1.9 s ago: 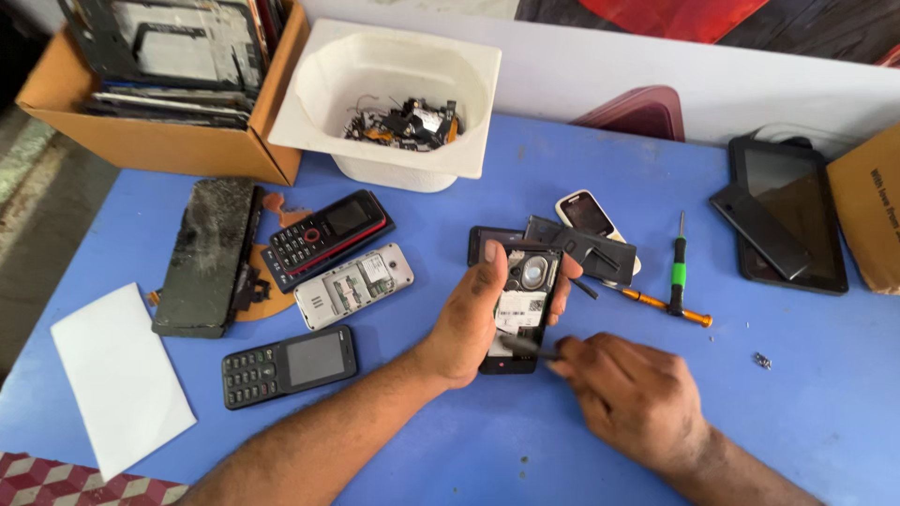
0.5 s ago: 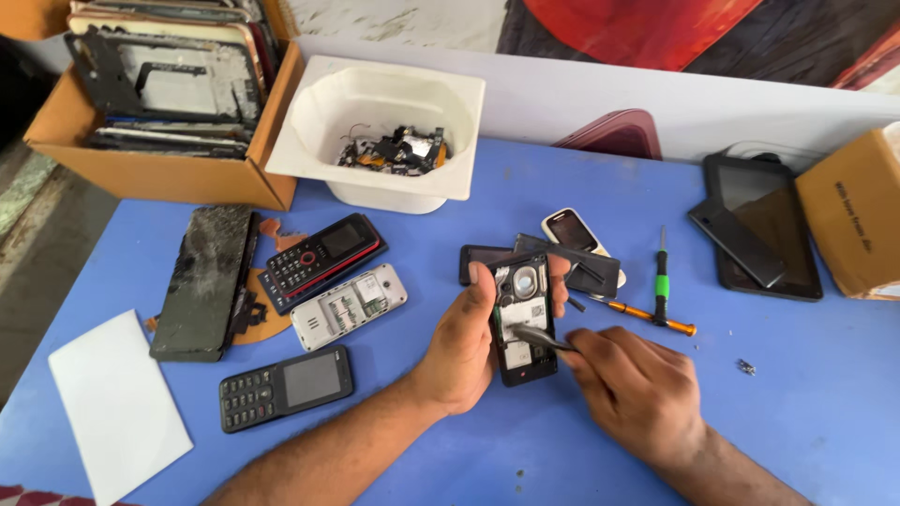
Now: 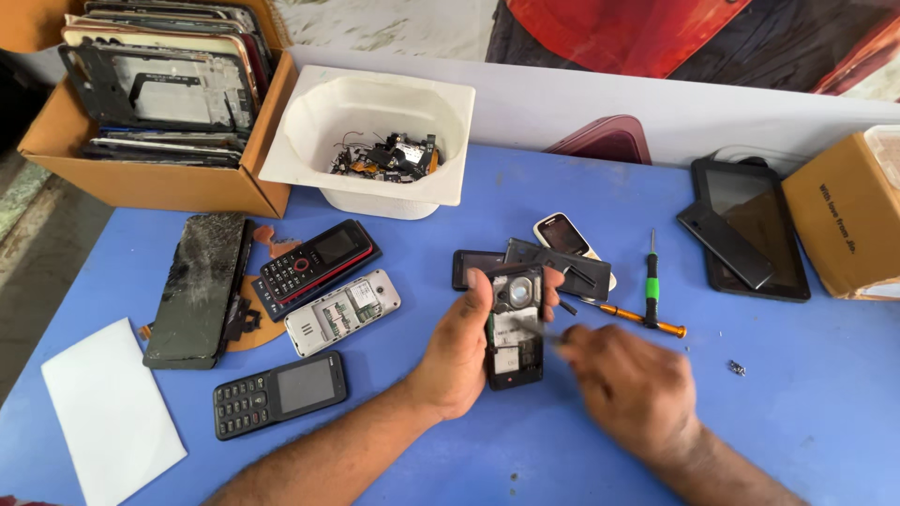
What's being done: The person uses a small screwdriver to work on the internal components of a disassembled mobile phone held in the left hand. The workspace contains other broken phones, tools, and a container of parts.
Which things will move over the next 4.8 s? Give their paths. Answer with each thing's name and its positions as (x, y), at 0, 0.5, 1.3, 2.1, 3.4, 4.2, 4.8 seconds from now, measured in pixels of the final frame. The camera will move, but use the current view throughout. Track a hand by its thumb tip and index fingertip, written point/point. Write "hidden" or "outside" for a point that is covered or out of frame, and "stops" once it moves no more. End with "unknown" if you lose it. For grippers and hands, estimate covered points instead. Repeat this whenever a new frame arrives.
dark gray brush-like tool: (560, 340) (568, 333) (546, 351) (553, 342) (564, 338) (549, 353) (540, 355)
right hand: (566, 347)/(572, 343) (569, 341)/(584, 343) (556, 363)/(564, 346) (567, 352)/(575, 348) (567, 346)/(583, 333) (562, 362)/(567, 345) (551, 364)/(560, 346)

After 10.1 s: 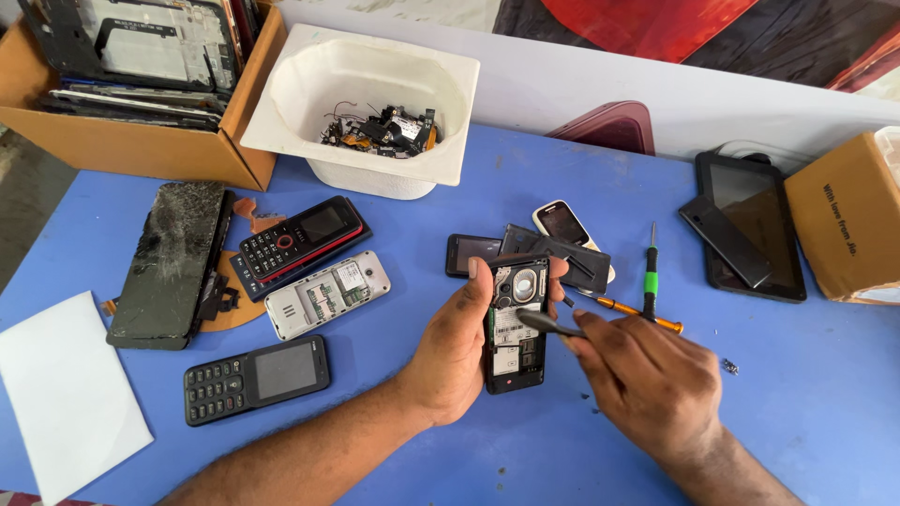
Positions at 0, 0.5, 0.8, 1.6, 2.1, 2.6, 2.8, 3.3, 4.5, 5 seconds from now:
dark gray brush-like tool: (568, 332) (571, 331) (573, 330) (545, 350) (543, 351) (550, 345) (563, 337) (549, 336) (547, 344) (562, 333)
right hand: (567, 338)/(583, 317) (567, 339)/(584, 321) (567, 336)/(583, 324) (553, 362)/(566, 339) (548, 358)/(566, 349) (552, 354)/(569, 345) (557, 344)/(575, 340) (547, 344)/(563, 337) (545, 356)/(562, 338) (559, 341)/(575, 333)

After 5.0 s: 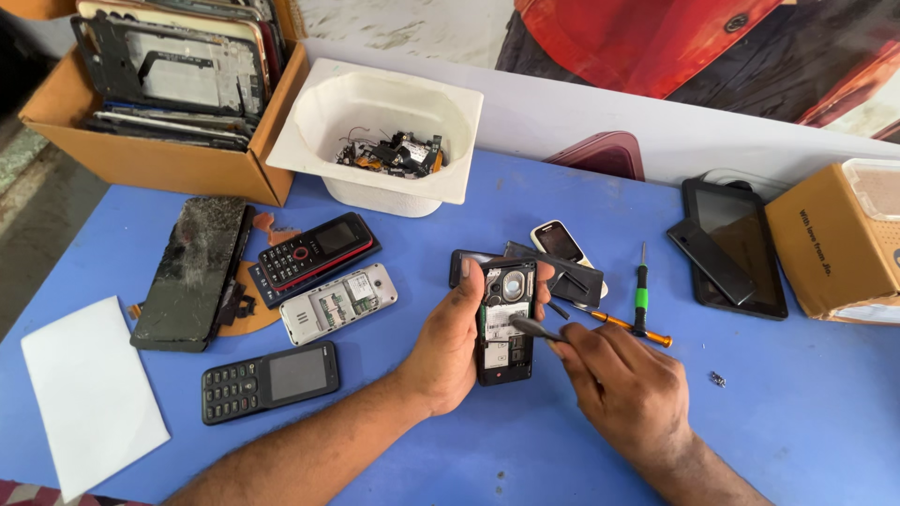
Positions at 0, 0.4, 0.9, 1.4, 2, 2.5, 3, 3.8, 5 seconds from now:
dark gray brush-like tool: (557, 339) (544, 340) (545, 342) (539, 351) (567, 326) (535, 339) (555, 329) (549, 334) (572, 318)
left hand: (465, 262)/(543, 274) (470, 263)/(546, 276) (474, 266)/(552, 278) (480, 268)/(550, 283) (473, 262)/(543, 276) (471, 263)/(541, 279) (473, 267)/(541, 280) (486, 269)/(553, 282) (474, 264)/(541, 283)
right hand: (554, 346)/(569, 339) (543, 350)/(559, 335) (547, 355)/(561, 339) (542, 364)/(558, 350) (563, 335)/(582, 336) (544, 349)/(558, 332) (548, 339)/(569, 327) (550, 343)/(571, 329) (565, 326)/(589, 310)

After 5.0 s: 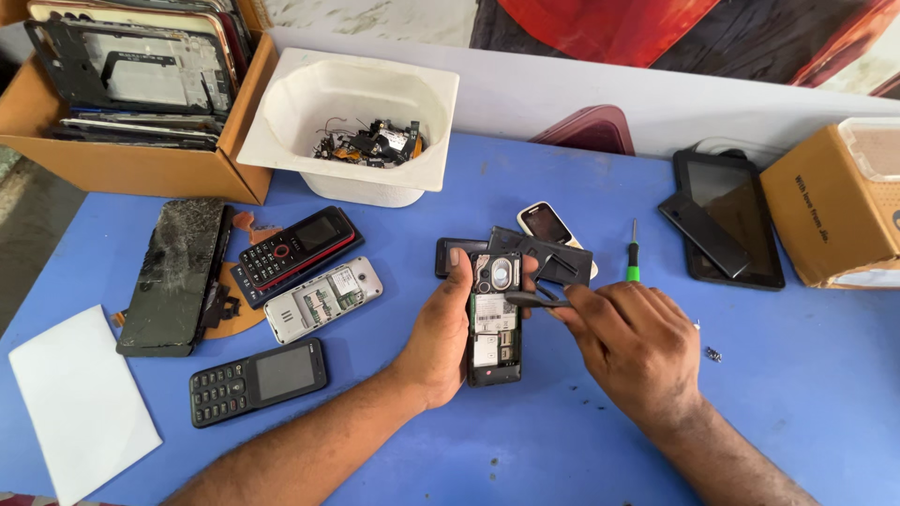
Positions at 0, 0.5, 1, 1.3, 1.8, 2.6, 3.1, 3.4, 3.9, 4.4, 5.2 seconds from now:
black phone with open back: (495, 318) (495, 328) (497, 334) (497, 334) (498, 335) (501, 341) stops
dark gray brush-like tool: (557, 304) (543, 313) (536, 316) (534, 320) (538, 322) (592, 305) (584, 310) (589, 309) (587, 315) (573, 354) (577, 294)
left hand: (454, 254)/(526, 269) (474, 258)/(529, 248) (480, 261)/(534, 262) (476, 260)/(535, 262) (477, 262)/(535, 265) (481, 265)/(554, 272) (482, 265)/(554, 276) (482, 263)/(550, 274) (491, 266)/(557, 280) (484, 267)/(550, 268) (484, 277)/(552, 269)
right hand: (551, 312)/(574, 294) (538, 323)/(555, 299) (533, 324)/(553, 299) (532, 329)/(552, 304) (533, 332)/(550, 310) (584, 303)/(603, 276) (572, 310)/(589, 282) (579, 310)/(601, 287) (581, 320)/(601, 294) (573, 364)/(589, 334) (581, 304)/(579, 279)

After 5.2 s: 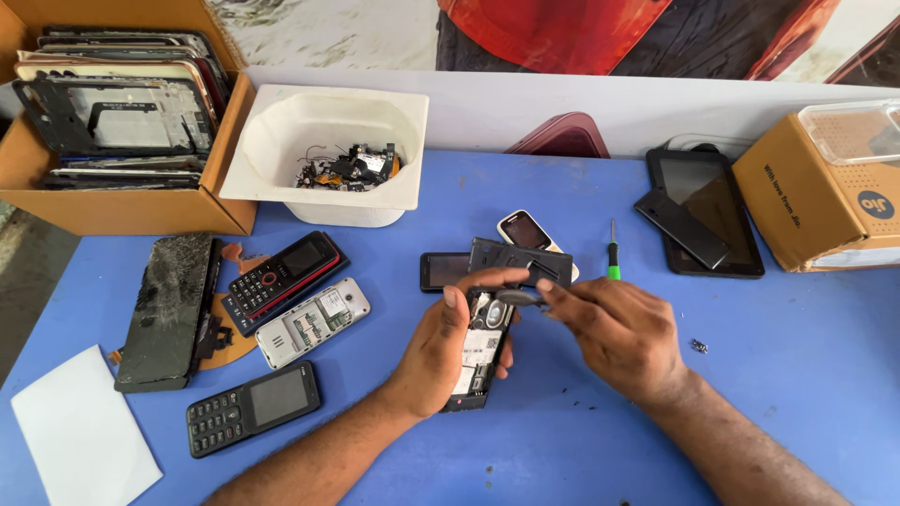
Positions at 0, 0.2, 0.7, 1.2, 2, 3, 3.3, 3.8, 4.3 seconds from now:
dark gray brush-like tool: (546, 299) (526, 306) (541, 302) (550, 301) (537, 294) (554, 296) (546, 324) (564, 291) (544, 319)
left hand: (448, 290)/(521, 277) (456, 298)/(528, 289) (448, 297)/(521, 289) (443, 290)/(503, 281) (459, 279)/(499, 276) (458, 280)/(502, 277) (462, 280)/(503, 279) (457, 277)/(504, 265) (459, 277)/(507, 271)
right hand: (551, 308)/(544, 284) (550, 312)/(533, 288) (554, 312)/(547, 285) (565, 308)/(552, 281) (553, 303)/(533, 284) (550, 305)/(543, 292) (554, 324)/(525, 314) (561, 298)/(545, 284) (542, 320)/(531, 307)

